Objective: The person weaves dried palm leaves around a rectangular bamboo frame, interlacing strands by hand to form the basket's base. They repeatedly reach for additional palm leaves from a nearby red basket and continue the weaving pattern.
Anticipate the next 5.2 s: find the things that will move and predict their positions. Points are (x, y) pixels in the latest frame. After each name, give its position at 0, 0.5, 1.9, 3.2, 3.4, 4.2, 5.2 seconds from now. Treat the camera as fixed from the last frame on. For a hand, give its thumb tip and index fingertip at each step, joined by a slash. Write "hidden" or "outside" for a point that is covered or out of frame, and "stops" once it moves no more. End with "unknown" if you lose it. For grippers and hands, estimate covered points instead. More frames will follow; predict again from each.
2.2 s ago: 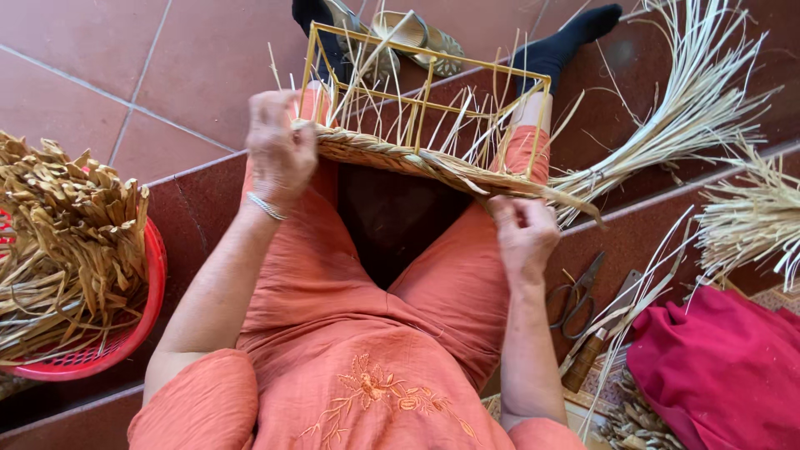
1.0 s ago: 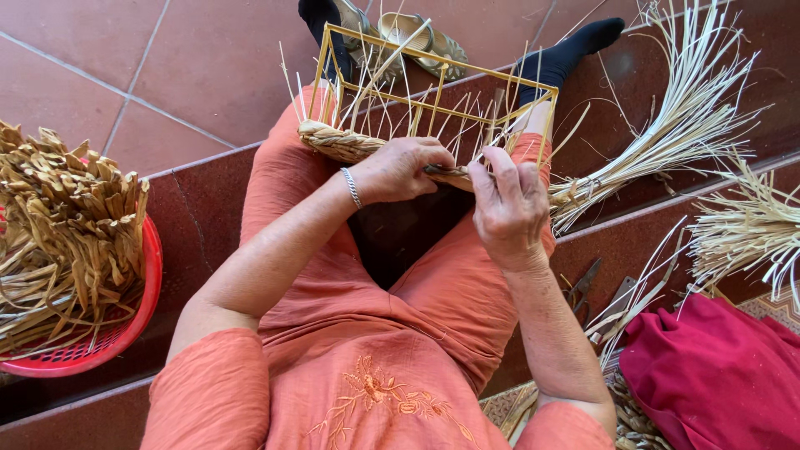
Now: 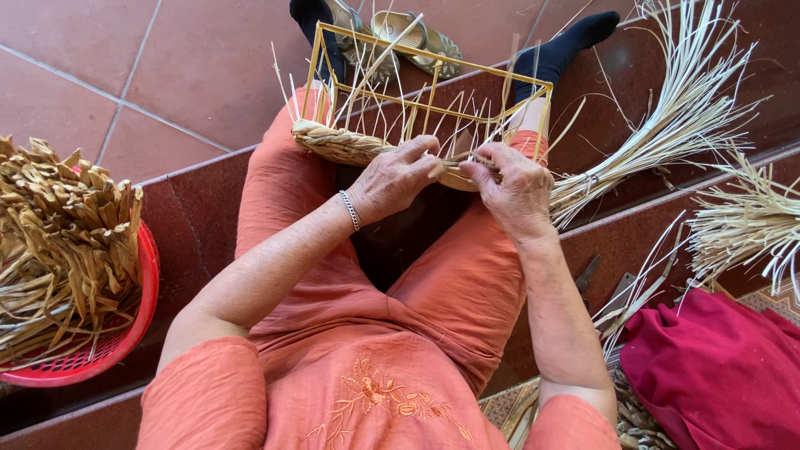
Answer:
left hand: (432, 175)/(433, 168) (442, 152)/(436, 140) (455, 169)/(462, 163) (459, 147)/(453, 140) (456, 145)/(451, 140) (457, 153)/(452, 141) (240, 170)/(242, 163)
right hand: (466, 166)/(480, 156) (470, 192)/(478, 195) (480, 183)/(478, 153) (487, 193)/(499, 194) (486, 201)/(490, 203) (511, 167)/(514, 166) (483, 159)/(486, 158)

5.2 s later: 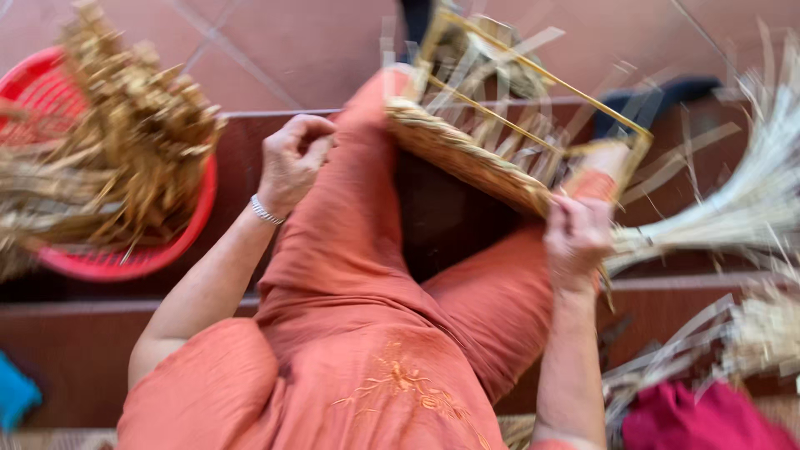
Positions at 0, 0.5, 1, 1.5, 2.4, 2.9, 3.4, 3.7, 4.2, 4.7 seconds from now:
rectangular yellow frame with partly woven basket: (506, 127) (522, 124) (519, 123) (510, 145) (501, 149) (496, 145) (494, 140) stops
long dried palm leaf strand: hidden hidden hidden (338, 213) (609, 310) (558, 237) (573, 262) (574, 254) (582, 220) (564, 212)
left hand: (327, 136)/(331, 130) (160, 150)/(153, 149) (158, 137)/(153, 136) (468, 240)/(469, 227) (494, 215)/(511, 205) (512, 196)/(513, 189) (514, 190)/(513, 180) (518, 187)/(515, 175) (521, 212)/(522, 206) (515, 196)/(522, 186)
right hand: (557, 200)/(561, 199) (594, 199)/(600, 202) (595, 198)/(604, 202) (472, 239)/(472, 219) (563, 229)/(571, 233) (624, 277)/(612, 289) (528, 204)/(536, 183) (513, 222)/(523, 202) (535, 206)/(554, 197) (541, 215)/(549, 216)

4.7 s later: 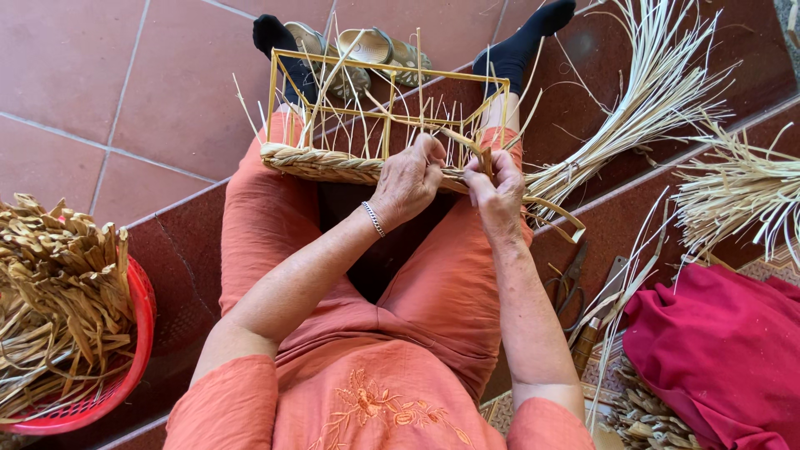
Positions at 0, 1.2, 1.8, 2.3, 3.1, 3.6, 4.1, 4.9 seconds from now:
left hand: (436, 166)/(437, 155) (430, 189)/(429, 185) (440, 158)/(437, 134) (446, 162)/(452, 160) (450, 182)/(446, 175) (452, 161)/(447, 157) (450, 167)/(449, 155) (462, 197)/(479, 170)
right hand: (468, 172)/(475, 170) (449, 177)/(456, 170) (461, 184)/(471, 182) (479, 194)/(491, 190) (477, 183)/(491, 172) (476, 192)/(487, 202) (462, 199)/(484, 185) (486, 177)/(484, 168)

